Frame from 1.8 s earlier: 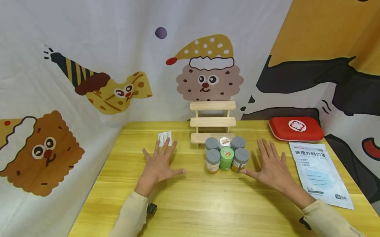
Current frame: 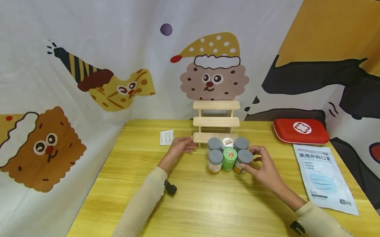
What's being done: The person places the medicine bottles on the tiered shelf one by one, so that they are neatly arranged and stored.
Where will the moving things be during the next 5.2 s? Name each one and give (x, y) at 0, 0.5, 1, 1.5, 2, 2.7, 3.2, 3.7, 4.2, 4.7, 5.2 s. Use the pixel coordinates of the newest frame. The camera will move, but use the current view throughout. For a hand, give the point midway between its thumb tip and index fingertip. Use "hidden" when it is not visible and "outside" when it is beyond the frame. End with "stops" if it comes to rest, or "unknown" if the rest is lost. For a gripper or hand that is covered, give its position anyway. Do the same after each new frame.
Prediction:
gray-capped medicine bottle: (243, 161) (243, 161) (247, 159) (250, 155) (243, 139) (232, 114) (217, 102) (209, 95) (204, 94) stops
right hand: (246, 157) (247, 158) (251, 156) (253, 151) (246, 133) (235, 109) (221, 96) (213, 89) (207, 86) (208, 88) (216, 95)

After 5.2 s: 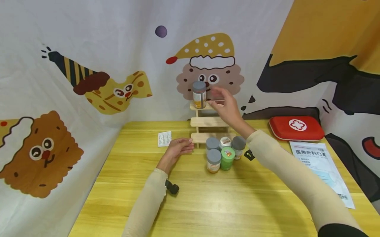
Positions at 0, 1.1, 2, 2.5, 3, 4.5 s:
green medicine bottle: (227, 159) (227, 159) (227, 158) (227, 158) (227, 159) (231, 133)
right hand: (212, 95) (232, 127) (232, 154) (230, 156) (230, 157) (235, 128)

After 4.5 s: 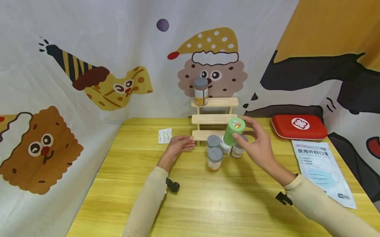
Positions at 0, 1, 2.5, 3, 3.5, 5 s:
green medicine bottle: (233, 132) (225, 103) (218, 91) stops
right hand: (238, 126) (230, 96) (221, 83) (224, 86) (229, 95) (224, 149)

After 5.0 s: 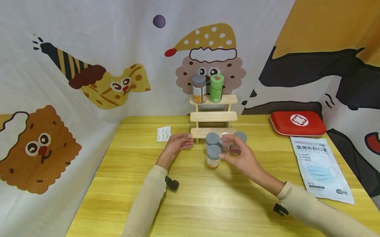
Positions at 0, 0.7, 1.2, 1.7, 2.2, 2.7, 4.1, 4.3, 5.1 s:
gray-capped medicine bottle: (213, 157) (213, 157) (213, 156) (213, 157) (215, 157) (218, 154) (240, 102) (240, 98) (235, 88)
right hand: (222, 147) (217, 153) (216, 154) (216, 155) (217, 153) (221, 150) (245, 97) (244, 91) (239, 81)

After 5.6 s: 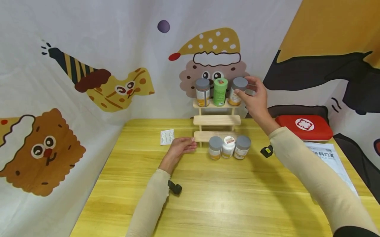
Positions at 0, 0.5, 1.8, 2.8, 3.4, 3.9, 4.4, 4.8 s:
right hand: (242, 83) (240, 82) (247, 106) (242, 140) (243, 141) (243, 142) (243, 142) (245, 135)

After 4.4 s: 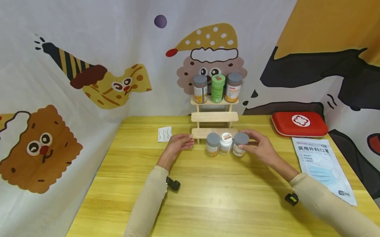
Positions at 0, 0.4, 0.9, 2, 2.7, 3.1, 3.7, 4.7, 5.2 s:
gray-capped medicine bottle: (240, 144) (242, 138) (240, 124) (211, 109) (203, 107) stops
right hand: (241, 139) (242, 132) (241, 117) (212, 103) (204, 100) (203, 100) (204, 102) (220, 124) (228, 135)

